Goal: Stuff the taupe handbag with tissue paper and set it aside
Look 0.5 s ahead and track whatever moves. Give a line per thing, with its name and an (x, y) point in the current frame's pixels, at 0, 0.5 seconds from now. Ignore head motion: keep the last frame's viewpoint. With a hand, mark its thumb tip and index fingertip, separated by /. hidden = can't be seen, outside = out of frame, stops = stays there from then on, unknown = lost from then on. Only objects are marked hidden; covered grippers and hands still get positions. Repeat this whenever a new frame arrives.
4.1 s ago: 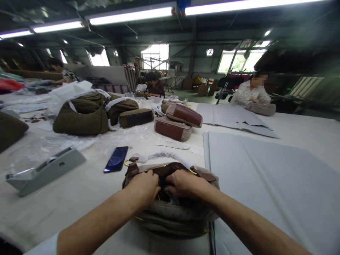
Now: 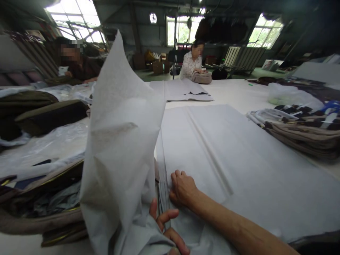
pale grey tissue paper: (125, 159) (139, 165)
left hand: (170, 242)/(145, 201) (175, 237)/(151, 198)
right hand: (175, 189)/(174, 180) (186, 180)/(184, 184)

